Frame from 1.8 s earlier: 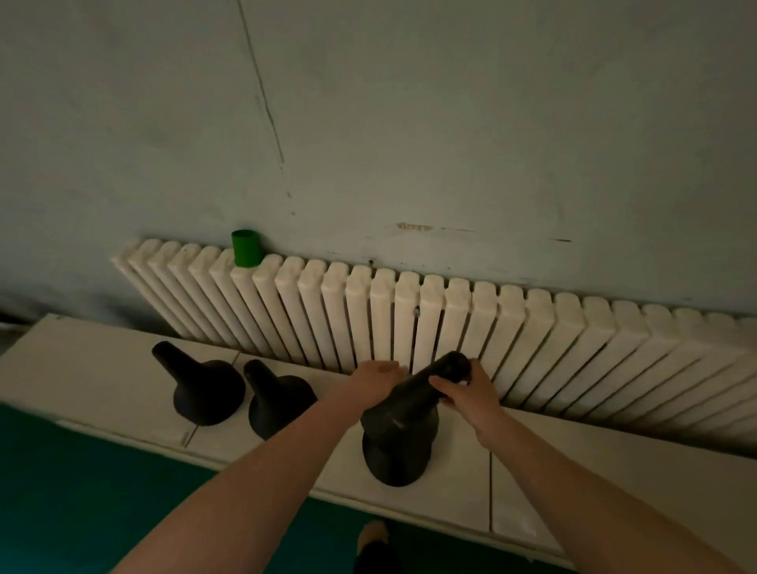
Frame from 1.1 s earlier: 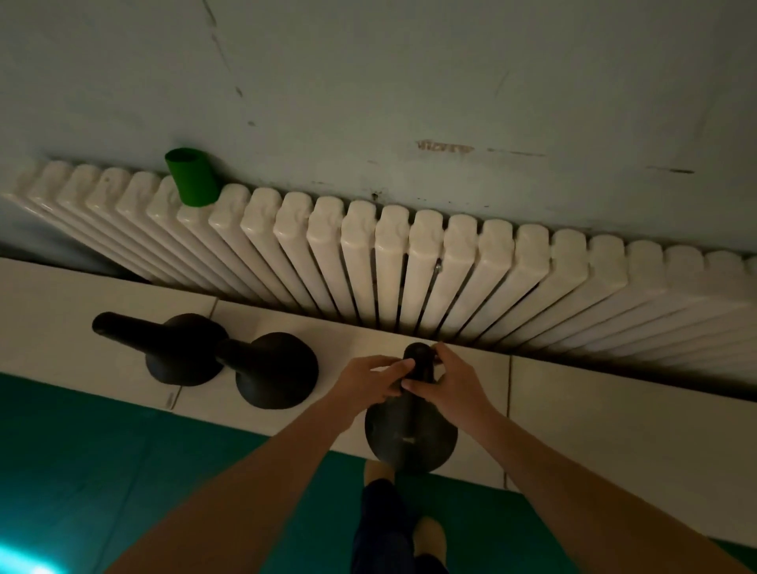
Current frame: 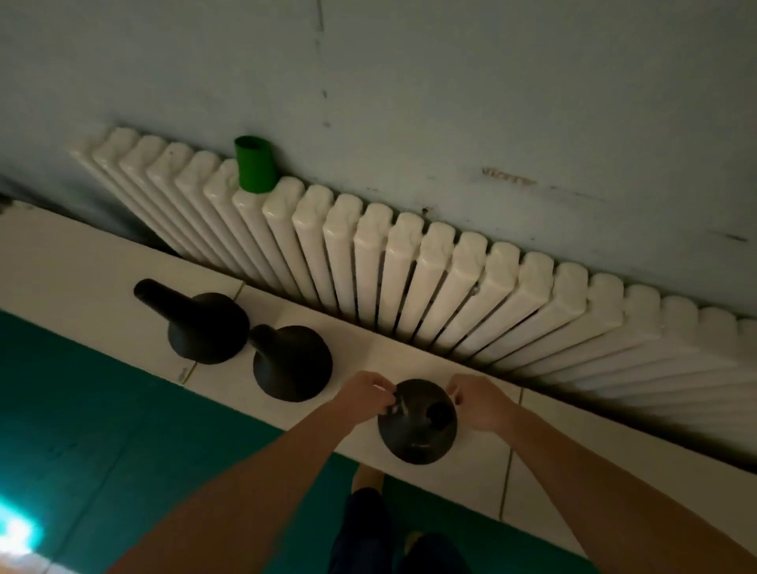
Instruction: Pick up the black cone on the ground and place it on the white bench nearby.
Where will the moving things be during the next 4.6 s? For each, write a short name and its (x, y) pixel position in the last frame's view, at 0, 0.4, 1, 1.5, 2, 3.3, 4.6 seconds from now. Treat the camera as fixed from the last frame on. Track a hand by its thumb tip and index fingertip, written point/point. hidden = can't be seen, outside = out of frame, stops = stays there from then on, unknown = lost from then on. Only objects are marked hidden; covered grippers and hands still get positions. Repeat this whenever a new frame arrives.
left hand: (390, 401)/(392, 396) (296, 403)/(308, 394) outside unknown
right hand: (456, 402)/(446, 396) (396, 367)/(396, 374) outside outside unknown

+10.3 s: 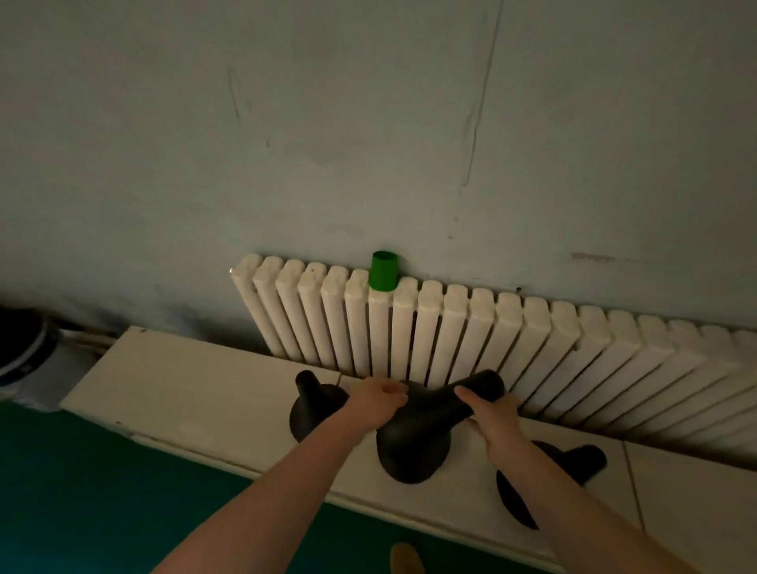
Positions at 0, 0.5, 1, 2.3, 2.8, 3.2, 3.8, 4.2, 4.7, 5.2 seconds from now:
black cone: (432, 412) (407, 391) (404, 393) (410, 418) (410, 418) hidden hidden hidden hidden hidden
left hand: (405, 395)/(408, 389) (408, 390)/(410, 390) (412, 406)/(415, 407) (383, 259)/(389, 259) (247, 267)/(258, 268) outside unknown
right hand: (452, 389)/(485, 386) (401, 408)/(408, 393) (406, 423)/(419, 403) (462, 257)/(447, 255) (357, 244)/(333, 245) (73, 415)/(52, 439) unknown

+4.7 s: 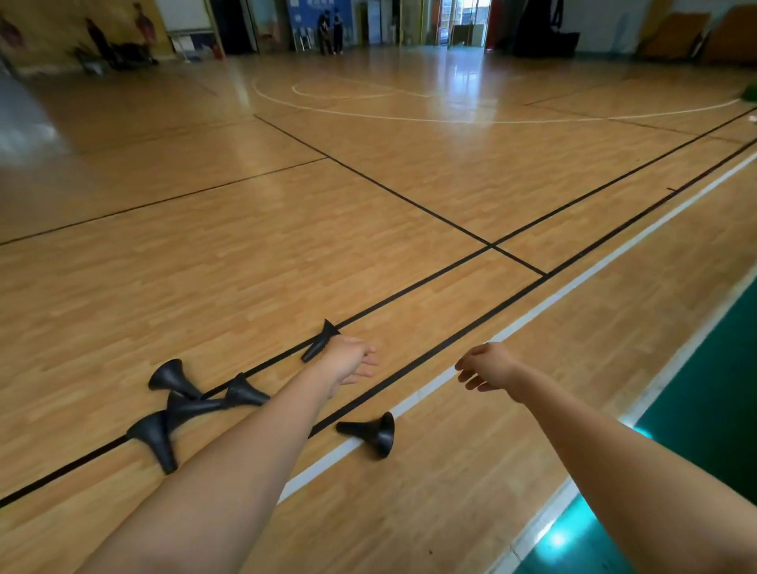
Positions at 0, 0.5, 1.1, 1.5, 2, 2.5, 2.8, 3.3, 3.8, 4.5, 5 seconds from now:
black cone: (371, 433) (371, 433) (371, 433) (371, 433) (371, 433) (371, 433) (368, 435) (372, 428) (370, 319) (426, 214) (493, 262)
left hand: (369, 348)/(377, 351) (355, 326)/(363, 330) (331, 296)/(338, 301) (315, 298)/(321, 301) (333, 306)/(339, 314) (332, 354)/(333, 361) (337, 403)/(342, 407) (332, 400)/(334, 398) (321, 299)/(324, 294) (371, 176)/(373, 171) (438, 193)/(448, 183)
right hand: (466, 361)/(459, 372) (445, 358)/(440, 364) (395, 314)/(391, 321) (385, 321)/(382, 326) (394, 333)/(391, 339) (378, 386)/(383, 388) (371, 409)/(385, 417) (377, 401)/(378, 405) (377, 292)/(381, 298) (430, 190)/(439, 197) (491, 236)/(498, 245)

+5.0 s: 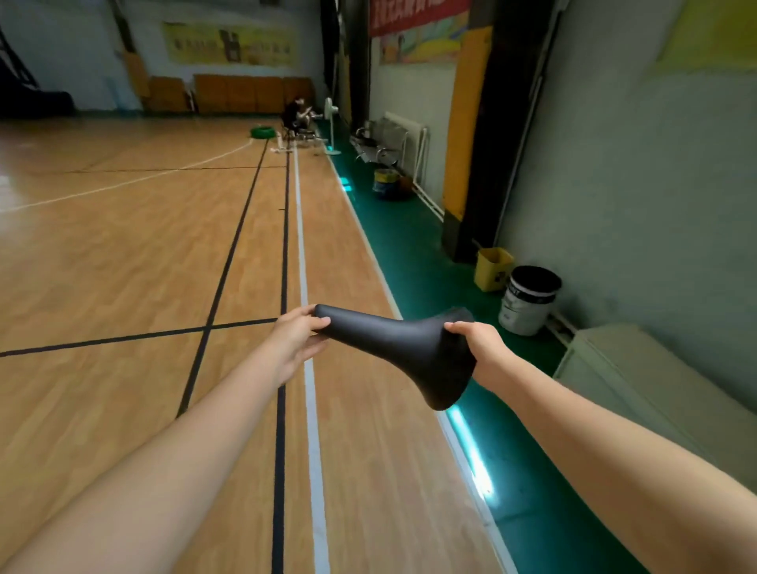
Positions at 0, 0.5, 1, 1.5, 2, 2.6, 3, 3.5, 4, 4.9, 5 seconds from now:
black cone: (408, 348) (647, 394) outside outside outside outside outside outside outside hidden hidden
left hand: (327, 325)/(320, 306) (591, 331)/(571, 314) outside outside outside outside outside outside outside unknown
right hand: (440, 329)/(444, 332) (745, 406)/(736, 404) outside outside outside unknown

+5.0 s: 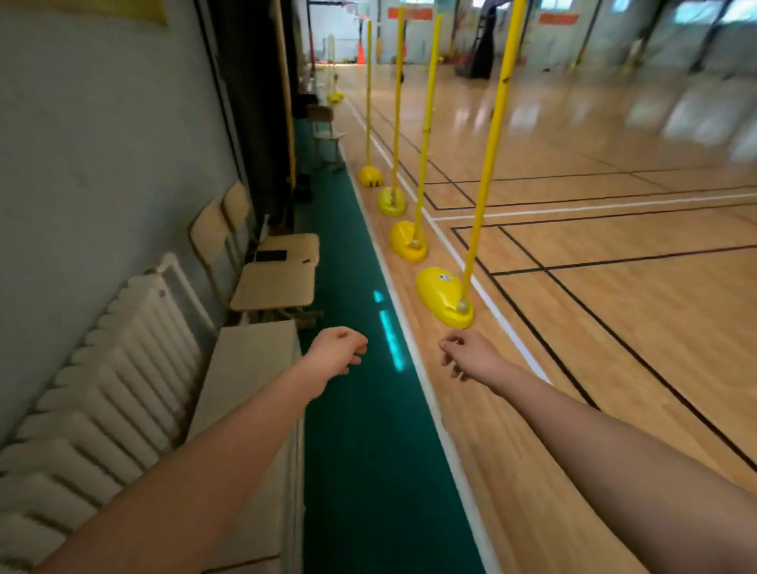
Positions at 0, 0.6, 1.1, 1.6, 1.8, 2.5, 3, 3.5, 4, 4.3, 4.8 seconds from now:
left hand: (361, 339)/(366, 343) (730, 380)/(736, 392) outside outside outside outside outside outside outside outside outside
right hand: (445, 346)/(440, 350) outside outside outside outside outside outside outside outside outside outside

